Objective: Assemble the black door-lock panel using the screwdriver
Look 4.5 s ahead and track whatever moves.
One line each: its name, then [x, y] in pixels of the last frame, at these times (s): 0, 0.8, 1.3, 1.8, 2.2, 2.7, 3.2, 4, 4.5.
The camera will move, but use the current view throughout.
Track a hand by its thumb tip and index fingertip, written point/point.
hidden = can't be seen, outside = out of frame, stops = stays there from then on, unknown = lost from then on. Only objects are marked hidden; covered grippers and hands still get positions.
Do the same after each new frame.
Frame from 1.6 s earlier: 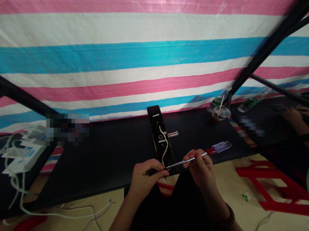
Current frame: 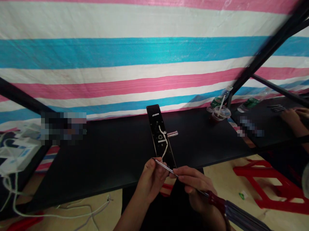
screwdriver with red and clear purple handle: [212, 199] [178, 158] [164, 141] [167, 142] [190, 142] stops
left hand: [156, 161]/[162, 161] [160, 154]/[156, 148] [157, 147]/[154, 144] [157, 146]/[154, 143] [157, 147]/[153, 142] [111, 136]/[111, 133] [86, 129]/[88, 126] [86, 130]/[55, 138] [85, 129]/[57, 135]
right hand: [187, 187]/[180, 178] [167, 153]/[163, 154] [158, 145]/[156, 147] [162, 146]/[158, 146] [178, 140]/[178, 142] [185, 143]/[185, 145] stops

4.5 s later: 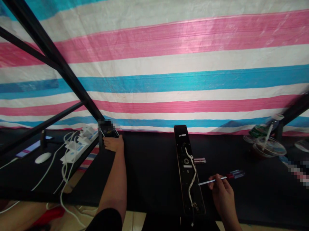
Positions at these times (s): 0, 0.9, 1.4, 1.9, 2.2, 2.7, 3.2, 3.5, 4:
left hand: [121, 136]/[103, 137] [127, 136]/[119, 135] [177, 167]/[177, 160] [139, 142]/[136, 139] [120, 133]/[116, 131] [175, 160]/[174, 155] [182, 161]/[180, 158] [184, 167]/[179, 158] [183, 161]/[182, 158]

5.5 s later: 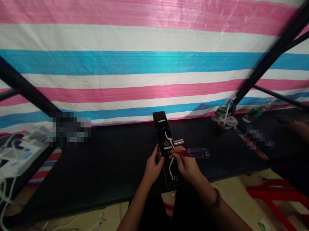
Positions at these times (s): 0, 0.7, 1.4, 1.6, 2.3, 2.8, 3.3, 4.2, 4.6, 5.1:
screwdriver with red and clear purple handle: [185, 153] [185, 150] [181, 156] [181, 155] [176, 150] [171, 149] [176, 148] [173, 160] stops
left hand: [164, 157]/[158, 144] [163, 157]/[158, 144] [163, 156]/[158, 144] [163, 156]/[158, 144] [163, 156]/[159, 144] [146, 150]/[144, 143] [88, 132]/[80, 129] [80, 138]/[75, 136] [81, 139]/[74, 139] [89, 136]/[76, 133]
right hand: [175, 154]/[171, 157] [175, 152]/[171, 154] [173, 156]/[169, 158] [174, 155]/[169, 157] [172, 154]/[165, 157] [164, 154]/[164, 155] [171, 153]/[165, 153] [165, 159]/[163, 159] stops

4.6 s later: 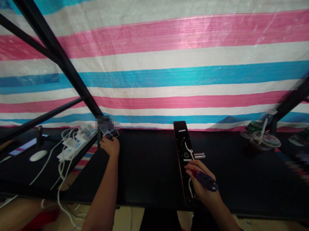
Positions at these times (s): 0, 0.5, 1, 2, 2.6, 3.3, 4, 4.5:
screwdriver with red and clear purple handle: [196, 174] [197, 174] [198, 175] [195, 163] [193, 162] [192, 161] [194, 157] [193, 153]
left hand: [113, 138]/[109, 136] [119, 136]/[110, 132] [122, 135]/[116, 131] [130, 140]/[130, 138] [140, 145]/[142, 144] [184, 167]/[186, 164] stops
right hand: [188, 170]/[184, 170] [188, 171]/[184, 170] [188, 172]/[184, 170] [192, 166]/[185, 163] [190, 166]/[185, 162] [189, 164]/[185, 162] [190, 162]/[185, 156] [189, 160]/[184, 158]

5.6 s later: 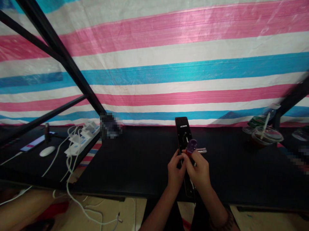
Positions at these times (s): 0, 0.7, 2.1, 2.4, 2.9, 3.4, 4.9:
screwdriver with red and clear purple handle: [189, 153] [191, 150] [204, 159] [207, 159] [212, 157] [207, 157] [204, 155]
right hand: [186, 155]/[182, 154] [187, 155]/[184, 154] [195, 160]/[189, 159] [197, 160]/[192, 158] [201, 157]/[195, 156] [198, 159]/[192, 157] [197, 157]/[191, 157]

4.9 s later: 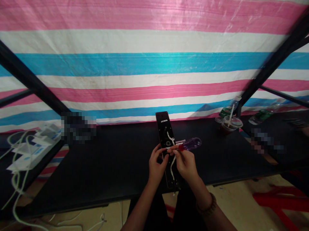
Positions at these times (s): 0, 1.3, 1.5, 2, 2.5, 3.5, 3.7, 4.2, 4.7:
screwdriver with red and clear purple handle: [182, 148] [180, 143] [177, 146] [182, 146] [191, 145] [212, 153] [212, 154] [211, 154] [212, 148]
left hand: [167, 155]/[166, 149] [167, 155]/[167, 150] [168, 155]/[167, 149] [166, 154]/[166, 148] [166, 154]/[167, 151] [92, 133]/[92, 131] [82, 128]/[79, 125] [89, 134]/[87, 131] [138, 139]/[138, 138]
right hand: [175, 151]/[170, 152] [174, 149]/[169, 148] [173, 151]/[169, 151] [175, 150]/[171, 151] [180, 149]/[175, 149] [206, 153]/[205, 154] [206, 152]/[205, 154] [205, 153]/[204, 155] [203, 144]/[201, 147]

